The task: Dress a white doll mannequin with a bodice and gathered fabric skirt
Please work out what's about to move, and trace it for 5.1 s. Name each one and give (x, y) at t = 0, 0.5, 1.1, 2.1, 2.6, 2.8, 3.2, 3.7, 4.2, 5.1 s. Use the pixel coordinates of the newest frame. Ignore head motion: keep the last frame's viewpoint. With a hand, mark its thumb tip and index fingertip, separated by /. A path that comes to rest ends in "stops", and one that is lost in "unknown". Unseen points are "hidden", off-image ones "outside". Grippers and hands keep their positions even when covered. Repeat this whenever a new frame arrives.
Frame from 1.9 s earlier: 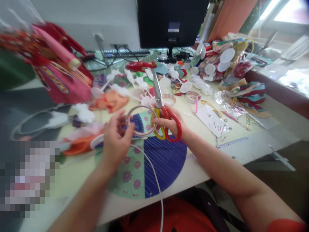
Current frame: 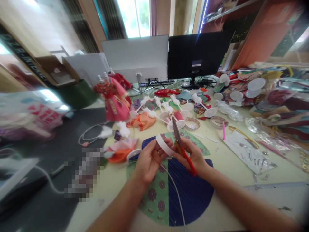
scissors with red and yellow handles: (182, 147) (178, 152) (187, 150) (259, 116) (217, 129) (201, 135) (188, 138) (183, 138) (180, 146) (175, 145)
roll of white double-sided tape: (165, 146) (167, 145) (179, 140) (234, 114) (199, 129) (184, 136) (148, 137) (150, 139) (160, 146) (168, 150)
left hand: (157, 140)/(164, 137) (165, 144)/(164, 145) (162, 143)/(163, 145) (215, 144)/(219, 145) (197, 142)/(196, 134) (191, 147)/(193, 147) (148, 136)/(153, 135) (152, 140)/(157, 140) (165, 151)/(164, 148) (158, 147)/(168, 151)
right hand: (175, 154)/(175, 140) (174, 155)/(173, 141) (182, 150)/(180, 138) (235, 118)/(250, 105) (203, 132)/(207, 118) (190, 140)/(192, 125) (183, 141)/(185, 126) (185, 142)/(184, 130) (183, 149)/(178, 138) (178, 141)/(178, 151)

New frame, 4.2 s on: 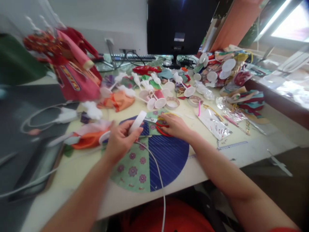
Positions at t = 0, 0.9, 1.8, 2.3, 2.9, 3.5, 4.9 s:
scissors with red and yellow handles: (160, 124) (151, 117) stops
roll of white double-sided tape: (137, 123) (146, 126) (148, 131) (148, 136) (144, 124) (138, 125) (138, 125)
left hand: (142, 128)/(141, 125) (133, 123)/(145, 127) (138, 131)/(144, 131) (140, 135)/(144, 136) (145, 130)/(144, 118) (147, 135)/(149, 134) (148, 136)/(147, 137)
right hand: (163, 126)/(158, 117) (157, 116)/(157, 126) (152, 132)/(149, 128) (153, 138)/(152, 144) (146, 137)/(145, 142) (154, 130)/(148, 121) (153, 129)/(153, 130)

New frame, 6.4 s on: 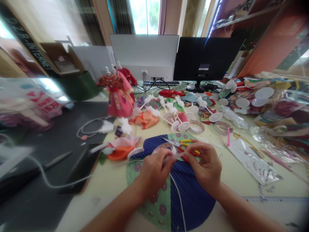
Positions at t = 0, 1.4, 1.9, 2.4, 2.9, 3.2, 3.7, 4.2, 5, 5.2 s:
scissors with red and yellow handles: (183, 148) (182, 147) (187, 142) (184, 154) (177, 161) (176, 164) stops
roll of white double-sided tape: (163, 154) (154, 147) (144, 149) (125, 144) (129, 148) hidden hidden hidden hidden hidden
left hand: (173, 159)/(172, 155) (154, 137)/(152, 142) (148, 135)/(146, 141) (142, 125)/(137, 131) (144, 129)/(134, 139) (147, 131)/(138, 140) (151, 134)/(142, 142) (154, 135)/(144, 143) stops
right hand: (188, 153)/(192, 150) (185, 150)/(187, 143) (188, 152)/(182, 138) (183, 170)/(174, 148) (178, 174)/(171, 155) (177, 176)/(169, 158) stops

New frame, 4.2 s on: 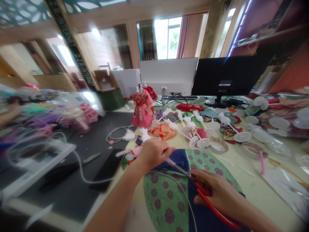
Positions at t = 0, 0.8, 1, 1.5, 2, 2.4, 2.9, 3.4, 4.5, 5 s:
scissors with red and yellow handles: (197, 182) (197, 182) (197, 182) (197, 182) (197, 182) (197, 182) (197, 182) (197, 182) (200, 174) (212, 162)
left hand: (174, 148)/(163, 154) (175, 148)/(164, 155) (174, 148)/(164, 154) (174, 148)/(164, 154) (173, 147)/(163, 154) (173, 147)/(163, 154) (173, 147)/(163, 154) (173, 147)/(163, 153) (169, 152)/(168, 154) (165, 141)/(164, 145)
right hand: (197, 198)/(187, 175) (194, 198)/(187, 174) (195, 197)/(187, 174) (196, 195)/(187, 175) (196, 194)/(187, 175) (195, 193)/(187, 175) (195, 192)/(187, 175) (194, 192)/(187, 175) (198, 181)/(194, 166) (211, 166)/(208, 155)

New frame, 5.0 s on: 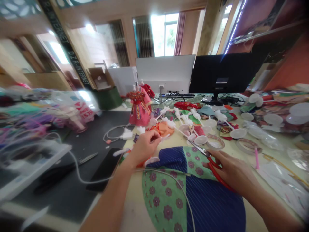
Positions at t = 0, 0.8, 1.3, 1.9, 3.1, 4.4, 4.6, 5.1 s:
scissors with red and yellow handles: (209, 159) (209, 166) (201, 173) (199, 174) (200, 175) (202, 168) stops
roll of white double-sided tape: (154, 144) (167, 149) (167, 154) (168, 153) (169, 154) (165, 150) (159, 146) (133, 163)
small piece of white tape: hidden hidden hidden hidden hidden (171, 144) (165, 138) (179, 138)
left hand: (163, 139)/(161, 143) (166, 139)/(162, 141) (169, 144)/(164, 148) (171, 146)/(167, 151) (172, 146)/(168, 151) (168, 146)/(166, 150) (161, 142)/(158, 144) (125, 165)/(113, 141)
right hand: (208, 162)/(205, 152) (202, 175)/(199, 155) (195, 182)/(191, 164) (194, 183)/(190, 166) (194, 181)/(190, 166) (195, 173)/(194, 161) stops

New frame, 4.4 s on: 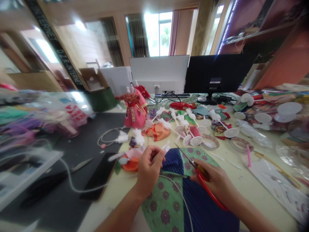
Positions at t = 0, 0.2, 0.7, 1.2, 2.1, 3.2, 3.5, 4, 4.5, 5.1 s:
scissors with red and yellow handles: (198, 170) (198, 170) (197, 170) (194, 171) (193, 173) (195, 175) (195, 176) stops
roll of white double-sided tape: (160, 155) (155, 150) (128, 171) (114, 210) (118, 191) stops
small piece of white tape: (167, 148) (161, 142) (175, 141) (172, 144) (168, 150) (166, 151) (167, 153) stops
left hand: (163, 150)/(161, 154) (156, 146)/(154, 149) (119, 174)/(106, 149) (117, 224)/(122, 203) (166, 151)/(166, 153) (165, 152)/(164, 155) (166, 155)/(165, 158) (167, 157)/(166, 158) stops
right hand: (191, 176)/(190, 163) (191, 174)/(191, 162) (190, 174)/(190, 163) (190, 178)/(190, 165) (189, 180)/(187, 166) (189, 190)/(187, 168) stops

